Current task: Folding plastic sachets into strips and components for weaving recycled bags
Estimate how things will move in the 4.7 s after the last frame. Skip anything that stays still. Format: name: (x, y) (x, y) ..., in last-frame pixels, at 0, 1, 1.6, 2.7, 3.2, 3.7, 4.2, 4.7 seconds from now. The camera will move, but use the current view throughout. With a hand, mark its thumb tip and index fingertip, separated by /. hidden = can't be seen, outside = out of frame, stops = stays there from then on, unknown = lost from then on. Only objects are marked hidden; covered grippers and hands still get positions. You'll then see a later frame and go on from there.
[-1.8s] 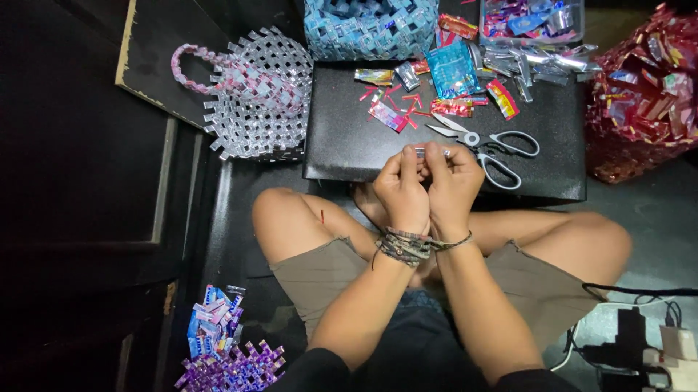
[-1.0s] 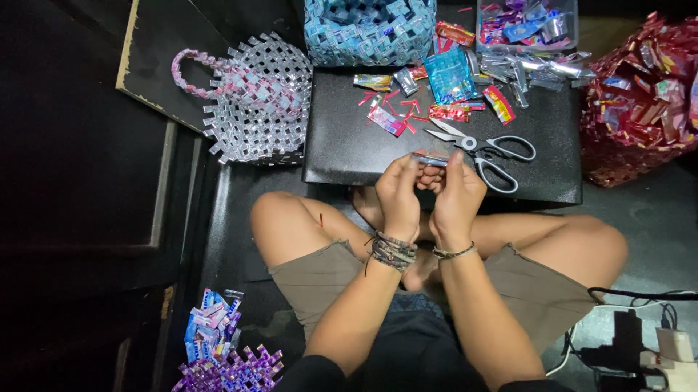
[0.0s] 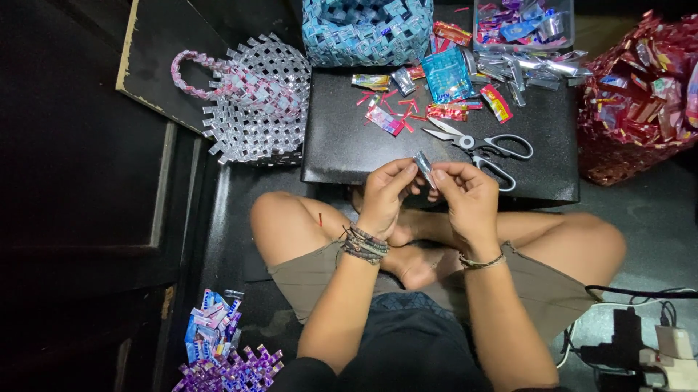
silver folded sachet strip: (425, 170) (421, 171) (419, 175) (418, 178) (420, 181) (439, 189) (447, 194) (450, 216)
left hand: (413, 167)/(420, 163) (411, 169)/(419, 167) (415, 171)/(415, 156) (402, 168)/(406, 166) (401, 171)/(402, 173) (421, 190)/(417, 177) (427, 205)/(435, 187) (423, 226)/(432, 215)
right hand: (436, 173)/(436, 167) (430, 176)/(431, 169) (427, 181)/(426, 173) (422, 205)/(428, 186) (417, 200)/(432, 194) (449, 181)/(470, 191) (460, 186)/(469, 192) (471, 226)/(475, 220)

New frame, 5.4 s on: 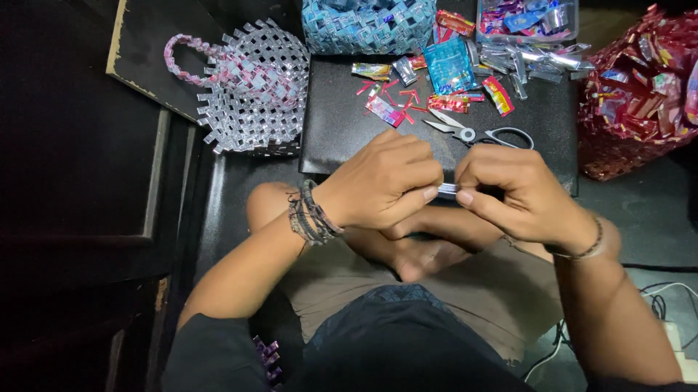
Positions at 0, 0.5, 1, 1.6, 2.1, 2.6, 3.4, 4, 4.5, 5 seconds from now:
silver folded sachet strip: (448, 191) (449, 185) (449, 181) (454, 173) (442, 171) (440, 160) (440, 153) (441, 147) (445, 147) (440, 160)
left hand: (432, 189)/(426, 185) (438, 183)/(427, 194) (430, 177)/(435, 167) (429, 181)/(432, 175) (421, 177)/(423, 173) (437, 166)/(424, 139) (424, 149)/(401, 139) (410, 143)/(394, 129) (444, 170)/(427, 145) (424, 161)/(425, 150)
right hand: (463, 198)/(471, 200) (460, 192)/(471, 194) (464, 190)/(471, 174) (474, 183)/(479, 170) (463, 182)/(463, 178) (465, 165)/(475, 161) (458, 150)/(482, 137) (463, 153)/(482, 137) (443, 174)/(460, 143) (453, 169)/(453, 157)

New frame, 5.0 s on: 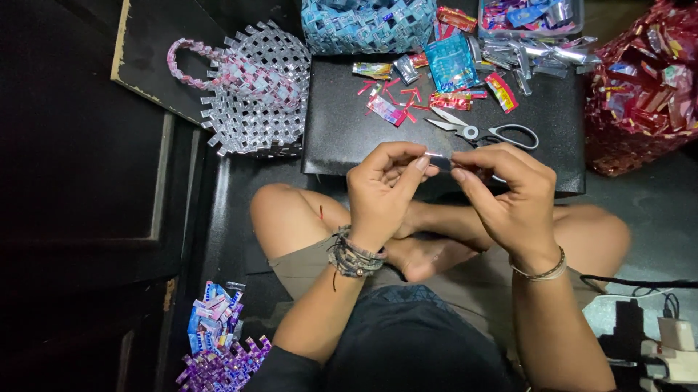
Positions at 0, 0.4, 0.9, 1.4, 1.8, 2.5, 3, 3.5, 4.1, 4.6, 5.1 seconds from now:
silver folded sachet strip: (438, 159) (450, 169) (447, 170) (450, 168) (448, 156) (440, 163) (438, 152) (426, 152) (430, 147) (433, 156) (440, 160)
left hand: (423, 161)/(423, 149) (431, 170)/(442, 165) (426, 163)/(433, 166) (432, 170)/(442, 164) (460, 170)/(448, 144) (421, 151)/(429, 161) (416, 148)/(428, 154) (405, 143)/(419, 151) (405, 139)/(424, 139) (414, 156)/(430, 147) (425, 161)/(428, 159)
right hand: (452, 169)/(451, 157) (467, 176)/(460, 170) (462, 171)/(458, 169) (464, 171)/(470, 173) (474, 158)/(489, 138) (463, 163)/(476, 143) (445, 152)/(442, 145) (433, 137)/(430, 144) (451, 148)/(438, 152) (455, 161)/(453, 153) (449, 159)/(453, 144)

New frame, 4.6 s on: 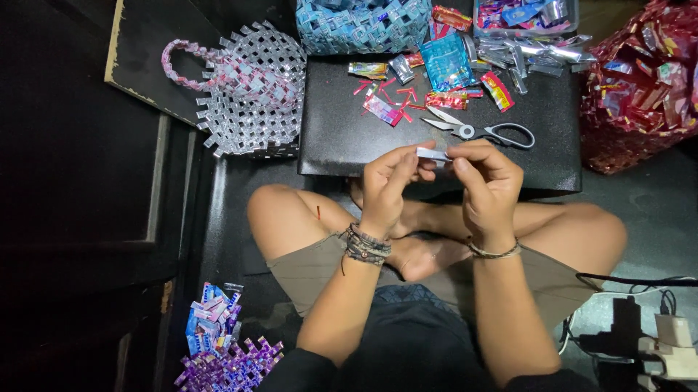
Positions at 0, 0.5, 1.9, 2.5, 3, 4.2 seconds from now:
silver folded sachet strip: (433, 155) (440, 158) (423, 150) (431, 153) (426, 153) (523, 77)
left hand: (415, 154)/(430, 145) (426, 159)/(428, 158) (398, 149)/(406, 153) (423, 156)/(419, 149) (414, 151)/(419, 144) (371, 111)/(384, 109)
right hand: (455, 159)/(453, 152) (449, 158)/(453, 143) (435, 158)/(442, 133) (445, 155)/(442, 151) (441, 154)/(439, 153) (536, 95)/(544, 81)

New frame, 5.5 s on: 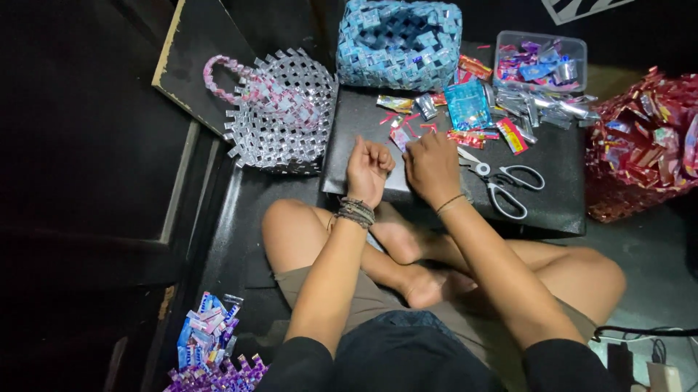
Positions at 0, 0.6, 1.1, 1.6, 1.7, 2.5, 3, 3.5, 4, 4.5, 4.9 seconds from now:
small pink sachet piece: (401, 138) (404, 140) (411, 145) (399, 143) (393, 137) (351, 104) stops
gold and silver sachet piece: (395, 103) (395, 103) (395, 103) (395, 103) (395, 103) (392, 102) (390, 134) (360, 106) (368, 118) stops
small silver sachet piece: (426, 106) (426, 106) (426, 106) (426, 106) (426, 106) (426, 106) (426, 106) (426, 106) (426, 97) (406, 128) (406, 128)
left hand: (354, 135)/(372, 155) (380, 141)/(384, 155) (408, 150)/(404, 148) (392, 141)/(389, 144) (386, 137)/(382, 141) (387, 134)/(396, 139) (388, 130)/(393, 133) (365, 113)/(355, 109) (374, 120)/(374, 123) (385, 126)/(385, 130) (404, 120)/(402, 122)
right hand: (405, 154)/(409, 147) (405, 152)/(419, 157) (413, 148)/(416, 159) (426, 160)/(428, 153) (435, 162)/(437, 155) (403, 108)/(404, 109) (400, 138)/(403, 125) (412, 190)/(410, 182) (418, 124)/(421, 109) (408, 148)/(406, 131) (486, 118)/(500, 95)

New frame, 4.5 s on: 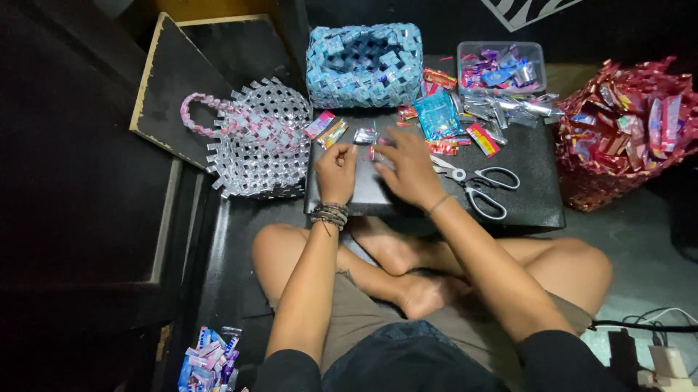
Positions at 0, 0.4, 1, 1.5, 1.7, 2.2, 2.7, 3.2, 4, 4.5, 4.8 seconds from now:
single pink Klin sachet: hidden hidden hidden hidden hidden (623, 165) (588, 139) (439, 170) (427, 187) (391, 175) (388, 178)
joined pair of pink Klin sachets: hidden hidden hidden hidden hidden hidden (538, 144) (394, 168) (374, 175) (417, 186) (425, 187)
left hand: (354, 148)/(355, 152) (370, 141)/(369, 143) (439, 154)/(440, 155) (582, 187)/(572, 184) (586, 191)/(575, 191) (584, 192)/(576, 193) (519, 163)/(512, 151) (390, 181)/(389, 182) (367, 194)/(354, 190) (377, 196)/(381, 194) (381, 194)/(380, 192)
right hand: (378, 167)/(374, 151) (448, 130)/(457, 108) (515, 125)/(534, 103) (596, 168)/(633, 148) (599, 177)/(608, 175) (647, 169)/(645, 173) (606, 156)/(604, 161) (438, 173)/(446, 169) (427, 199)/(442, 174) (415, 197)/(420, 187) (433, 194)/(435, 181)

